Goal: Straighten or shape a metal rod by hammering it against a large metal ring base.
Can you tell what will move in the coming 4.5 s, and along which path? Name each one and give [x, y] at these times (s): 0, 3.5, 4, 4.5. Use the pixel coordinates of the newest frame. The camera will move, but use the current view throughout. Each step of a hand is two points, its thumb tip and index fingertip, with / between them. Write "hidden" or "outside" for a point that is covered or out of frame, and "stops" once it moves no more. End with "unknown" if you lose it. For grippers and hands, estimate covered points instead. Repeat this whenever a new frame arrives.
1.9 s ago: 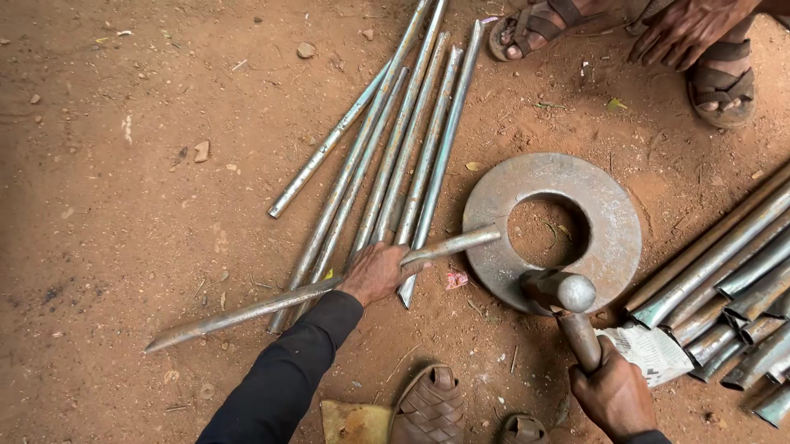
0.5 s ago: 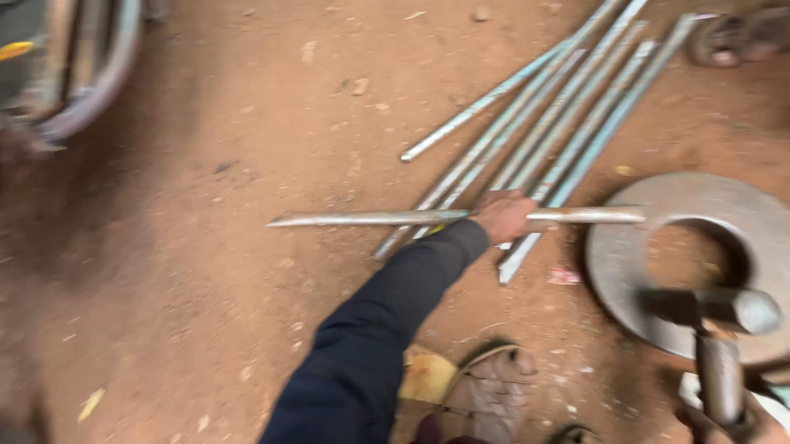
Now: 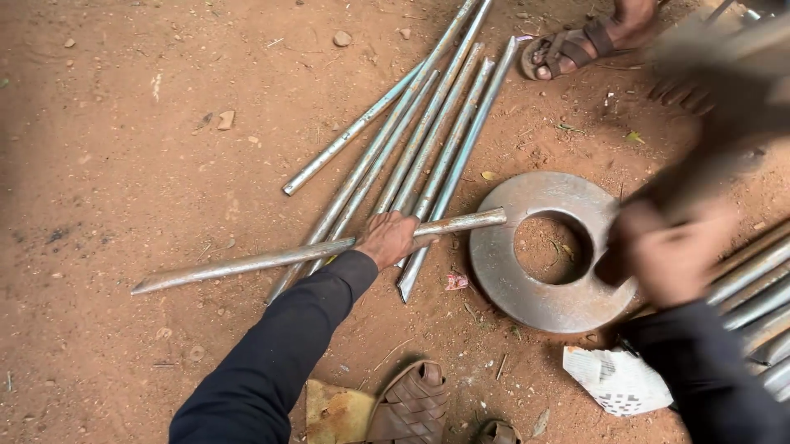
short-handled sledgehammer: [716, 105] hidden [610, 312] [608, 314]
long steel pipe with flattened end: [321, 252] [454, 123] stops
short steel pipe with teal paint and rust: [353, 128] [420, 135] [400, 224] [395, 236]
left hand: [435, 240]/[405, 241] [340, 184]/[323, 169] [377, 228]/[365, 208] [446, 240]/[434, 229]

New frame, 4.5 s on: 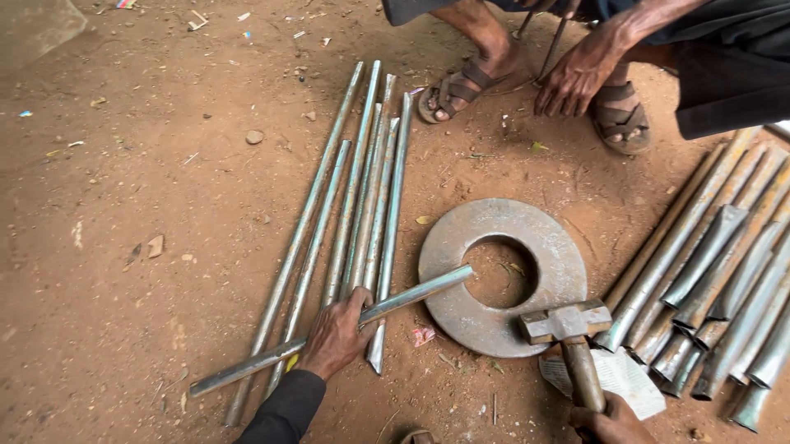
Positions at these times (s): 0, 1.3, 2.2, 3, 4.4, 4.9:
short-handled sledgehammer: [568, 333] [597, 210] [582, 200] [497, 246] [473, 223] [468, 271]
short steel pipe with teal paint and rust: [333, 331] [306, 366] [297, 361] [296, 361] [296, 361] [303, 364]
left hand: [380, 321]/[367, 312] [373, 325]/[345, 352] [366, 328]/[342, 348] [368, 326]/[337, 348] [366, 327]/[337, 348] [368, 333]/[341, 352]
right hand: [573, 415]/[582, 406] [552, 308]/[568, 276] [521, 238]/[523, 245] [494, 316]/[507, 319] [489, 315]/[495, 298] [487, 346]/[491, 327]

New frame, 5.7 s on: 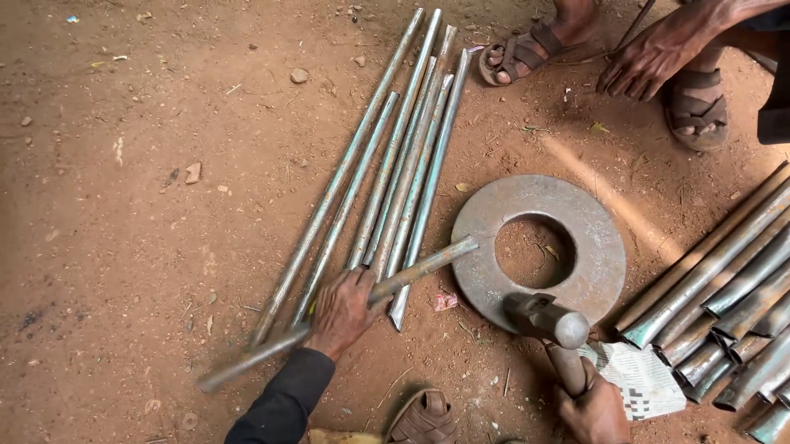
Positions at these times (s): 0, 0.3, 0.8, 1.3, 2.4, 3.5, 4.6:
short-handled sledgehammer: [553, 329] [553, 328] [575, 296] [565, 226] [543, 235] [584, 289] [584, 289]
short steel pipe with teal paint and rust: [339, 314] [342, 319] [328, 332] [327, 313] [329, 313] [232, 165] [347, 285]
left hand: [388, 298]/[370, 274] [404, 295]/[388, 279] [411, 288]/[383, 306] [412, 292]/[386, 301] [410, 286]/[388, 292] [269, 170]/[268, 187] [417, 273]/[385, 286]
right hand: [556, 386]/[572, 356] [560, 390]/[575, 359] [563, 377]/[582, 351] [547, 312]/[551, 301] [530, 317]/[544, 303] [553, 300]/[572, 277] [479, 285]/[470, 242]

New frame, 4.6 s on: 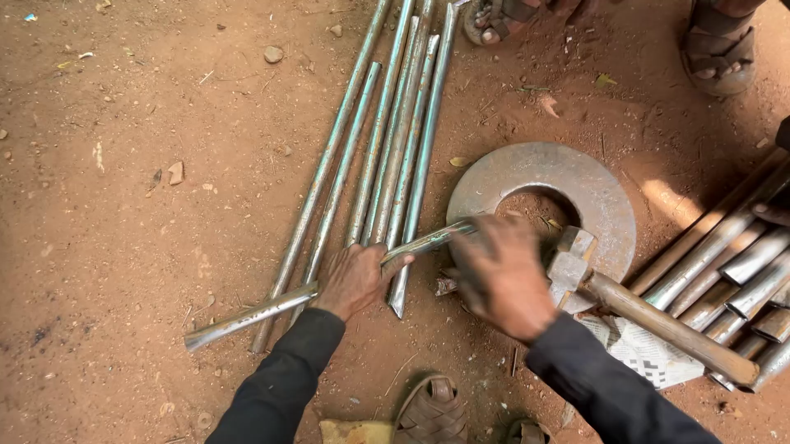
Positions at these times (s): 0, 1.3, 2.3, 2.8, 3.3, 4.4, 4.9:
short-handled sledgehammer: [590, 279] [555, 276] [632, 145] [624, 85] [502, 208] [621, 157] [585, 120]
short steel pipe with teal paint and rust: [333, 284] [344, 272] [325, 271] [324, 269] [327, 278] [322, 271] [322, 274]
left hand: [407, 263]/[377, 278] [397, 260]/[367, 275] [400, 253]/[368, 267] [397, 252]/[366, 268] [396, 252]/[367, 267] [397, 258]/[365, 271] [397, 260]/[363, 273]
right hand: [472, 274]/[458, 229] [568, 351]/[558, 336] [570, 249]/[584, 251] [600, 220]/[618, 220] [526, 285]/[536, 283] [581, 206]/[586, 207] [565, 230]/[577, 226]

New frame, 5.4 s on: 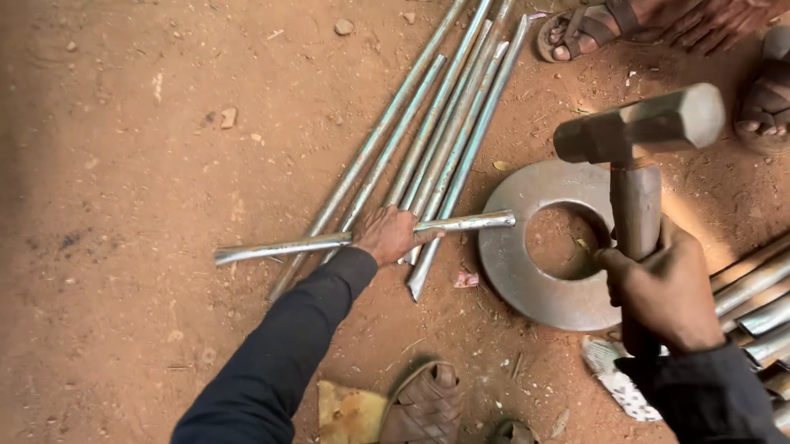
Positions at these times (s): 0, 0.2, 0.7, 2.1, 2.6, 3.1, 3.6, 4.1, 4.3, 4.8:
short-handled sledgehammer: [636, 146] [572, 208] [583, 294] hidden hidden hidden [578, 297] [588, 290] [588, 281] [584, 290]
long steel pipe with flattened end: [457, 118] [457, 118] [457, 118] [457, 118] outside [481, 67] stops
short steel pipe with teal paint and rust: [365, 238] [364, 241] [363, 240] [369, 245] [369, 245] [380, 250] [370, 245] [392, 239] [391, 237] [368, 240]
bunch of steel pipes: [452, 137] [452, 137] [452, 137] [473, 83] [495, 18] [477, 81] stops
left hand: [440, 239]/[401, 246] [441, 240]/[400, 248] [422, 241]/[402, 231] [462, 183]/[434, 124] [481, 110]/[462, 56] [450, 237]/[427, 242] [439, 238]/[400, 245] [447, 245]/[416, 238] [443, 240]/[409, 242] [439, 239]/[403, 237]
right hand: [596, 262]/[611, 242] [565, 289]/[574, 278] [578, 366]/[593, 344] unknown

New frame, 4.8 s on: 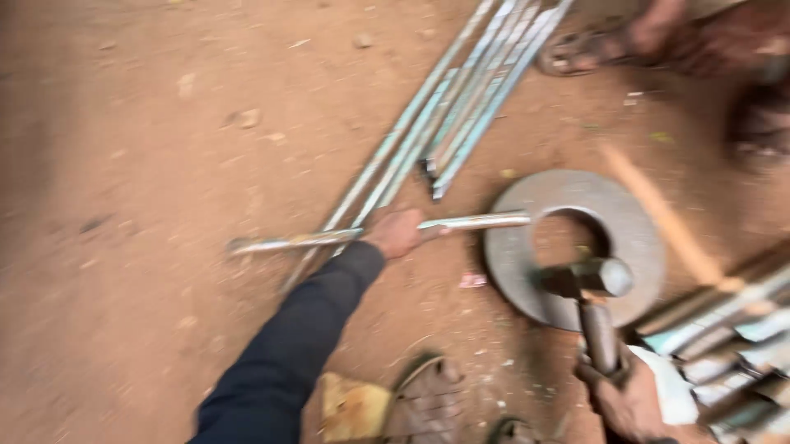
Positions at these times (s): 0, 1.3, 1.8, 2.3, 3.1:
short-handled sledgehammer: [589, 290] [568, 205] [611, 192] [750, 92] [576, 328]
short steel pipe with teal paint and rust: [380, 233] [382, 235] [382, 233] [376, 236] [377, 257]
left hand: [448, 233]/[414, 231] [453, 237]/[417, 242] [451, 238]/[422, 237] [448, 237]/[409, 242] [426, 252]/[413, 241]
right hand: [585, 369]/[594, 355] [573, 275]/[578, 268] [589, 273]/[596, 266] [643, 220]/[662, 214] [578, 408]/[594, 396]

